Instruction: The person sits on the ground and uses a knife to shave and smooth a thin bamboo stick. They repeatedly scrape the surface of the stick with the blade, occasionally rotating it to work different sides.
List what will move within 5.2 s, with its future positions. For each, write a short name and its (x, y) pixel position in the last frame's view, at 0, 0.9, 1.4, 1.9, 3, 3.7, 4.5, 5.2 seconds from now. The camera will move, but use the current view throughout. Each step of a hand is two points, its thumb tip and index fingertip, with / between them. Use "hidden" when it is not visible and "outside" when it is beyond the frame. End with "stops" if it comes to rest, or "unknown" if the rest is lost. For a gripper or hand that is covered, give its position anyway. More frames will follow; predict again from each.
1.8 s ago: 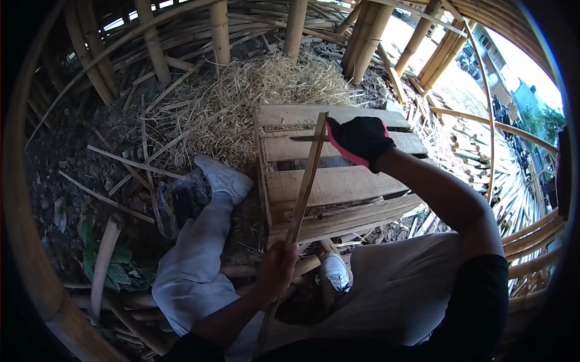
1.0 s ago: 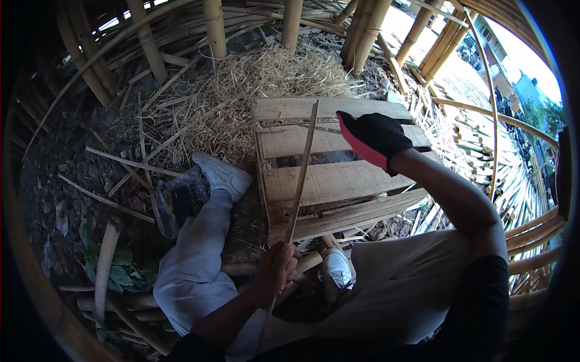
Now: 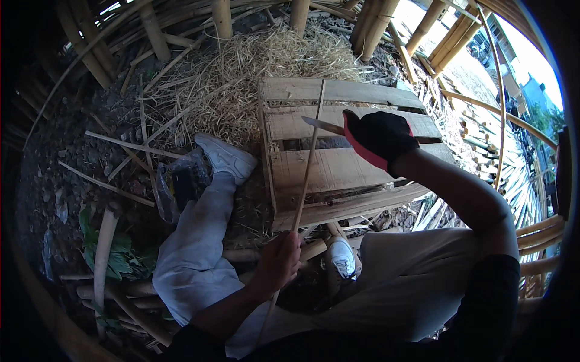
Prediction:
knife with pink handle: (340, 130) (334, 165) (325, 180) (330, 162) (327, 165) (327, 159) (361, 109) (332, 90)
left hand: (297, 233)/(299, 249) (309, 240)/(302, 250) (306, 239)/(304, 250) (307, 241)/(301, 250) (307, 240)/(299, 249) (306, 239)/(300, 249) (303, 237)/(298, 250) (281, 229)/(291, 246)
right hand: (341, 133)/(361, 157) (341, 151)/(357, 165) (336, 152)/(357, 166) (339, 154)/(350, 160) (339, 142)/(352, 149) (339, 134)/(359, 150) (365, 105)/(380, 122) (343, 100)/(338, 83)

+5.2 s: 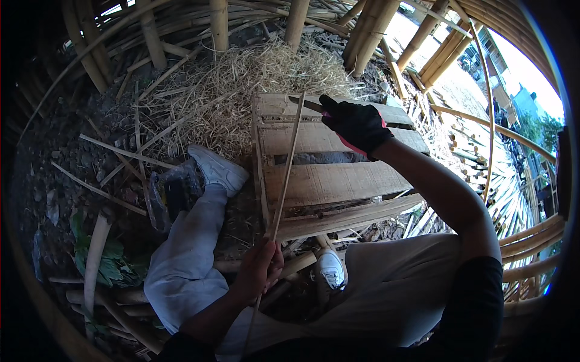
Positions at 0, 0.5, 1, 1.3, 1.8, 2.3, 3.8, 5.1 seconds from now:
thin bamboo stick: (276, 222) (277, 223) (279, 222) (280, 223) (280, 225) (279, 226) (281, 229) (286, 229)
knife with pink handle: (319, 109) (332, 86) (319, 114) (307, 140) (293, 205) (300, 151) (301, 143) (298, 182)
left hand: (270, 241)/(279, 258) (273, 242)/(279, 259) (283, 245)/(281, 256) (283, 247)/(283, 253) (276, 244)/(285, 250) stops
right hand: (329, 118)/(325, 102) (338, 96)/(334, 91) (335, 106)/(336, 104) (317, 157)/(316, 149) (310, 203)/(306, 199) (308, 169)/(309, 175) (310, 167)/(319, 176) (307, 178)/(314, 186)

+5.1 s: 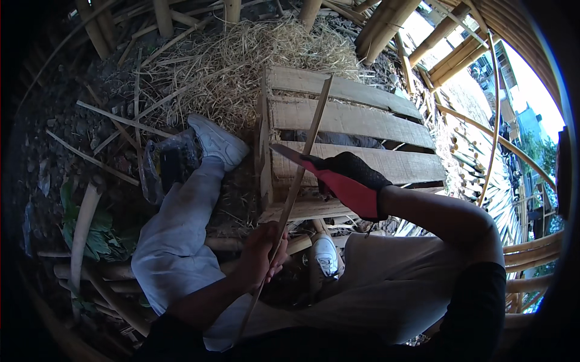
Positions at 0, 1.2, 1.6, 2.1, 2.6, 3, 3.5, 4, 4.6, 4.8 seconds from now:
knife with pink handle: (304, 161) (299, 169) (292, 175) (307, 165) (327, 132) (318, 129) (318, 124) (328, 112) (309, 163) (327, 113)
left hand: (275, 225)/(284, 237) (275, 224)/(283, 239) (274, 225)/(283, 237) (276, 230)/(286, 242) (275, 246)/(281, 251) (271, 228)/(280, 246) stops
right hand: (314, 158)/(319, 167) (306, 160)/(318, 177) (307, 171)/(311, 185) (324, 171)/(317, 170) (340, 143)/(335, 146) (321, 158)/(320, 159) (318, 159)/(325, 169) (328, 150)/(329, 166) (330, 167)/(327, 182) (330, 153)/(323, 160)

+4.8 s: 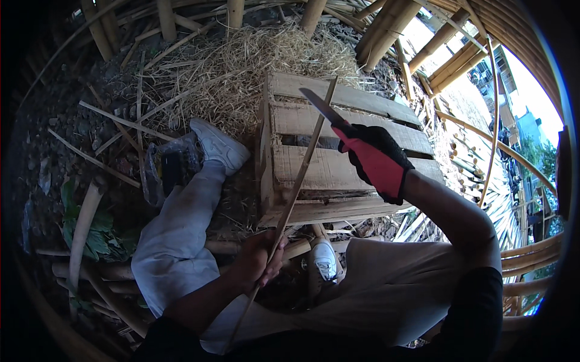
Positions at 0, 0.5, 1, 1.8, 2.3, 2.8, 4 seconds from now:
knife with pink handle: (334, 119) (342, 113) (346, 104) (305, 178) (310, 182) (330, 135) (303, 175)
right hand: (336, 158)/(329, 165) (335, 148)/(339, 167) (351, 139)/(348, 156) (323, 156)/(333, 180) (321, 177)/(329, 193) (336, 166)/(340, 182) (312, 179)/(311, 190)

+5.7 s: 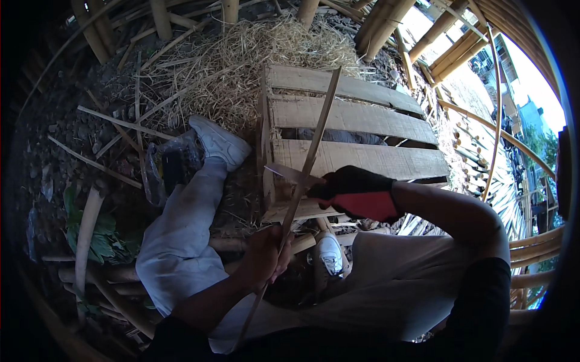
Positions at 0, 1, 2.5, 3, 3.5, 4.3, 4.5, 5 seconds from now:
thin bamboo stick: (293, 208) (293, 206) (272, 219) (284, 214) (289, 211) stops
knife with pink handle: (306, 180) (300, 181) (329, 141) (281, 197) (275, 197) stops
left hand: (282, 223)/(287, 247) (280, 225)/(286, 250) (268, 225)/(276, 227) (271, 219)/(279, 228) (260, 224)/(264, 225) (272, 235)/(275, 224) (274, 235)/(275, 227) (274, 229)/(274, 229)
right hand: (316, 185)/(322, 202) (317, 204)/(313, 215) (337, 171)/(338, 156) (293, 214)/(286, 186) (288, 208)/(287, 189) (290, 208)/(293, 189) stops

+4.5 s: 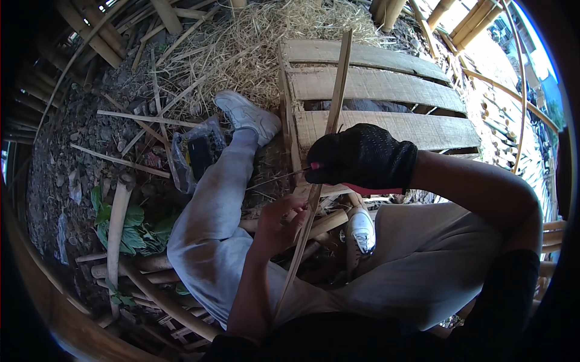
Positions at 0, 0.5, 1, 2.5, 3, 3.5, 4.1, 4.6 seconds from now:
thin bamboo stick: (318, 181) (318, 183) (318, 183) (316, 189) (317, 186) (332, 172) (329, 171) (323, 174)
knife with pink handle: (304, 170) (303, 169) (304, 171) (302, 176) (304, 162) (360, 71) (333, 154) (342, 112)
left hand: (304, 211)/(305, 203) (304, 205)/(303, 205) (302, 206)/(302, 201) (305, 195)/(301, 203) (293, 208)/(299, 214) (312, 225)/(320, 236) (304, 222)/(316, 237) (301, 223)/(312, 238)
right hand: (316, 180)/(319, 162) (319, 179)/(317, 163) (322, 182)/(315, 165) (316, 185)/(318, 170) (314, 177)/(319, 164) (374, 87)/(367, 100) (346, 149)/(348, 156) (351, 143)/(355, 153)

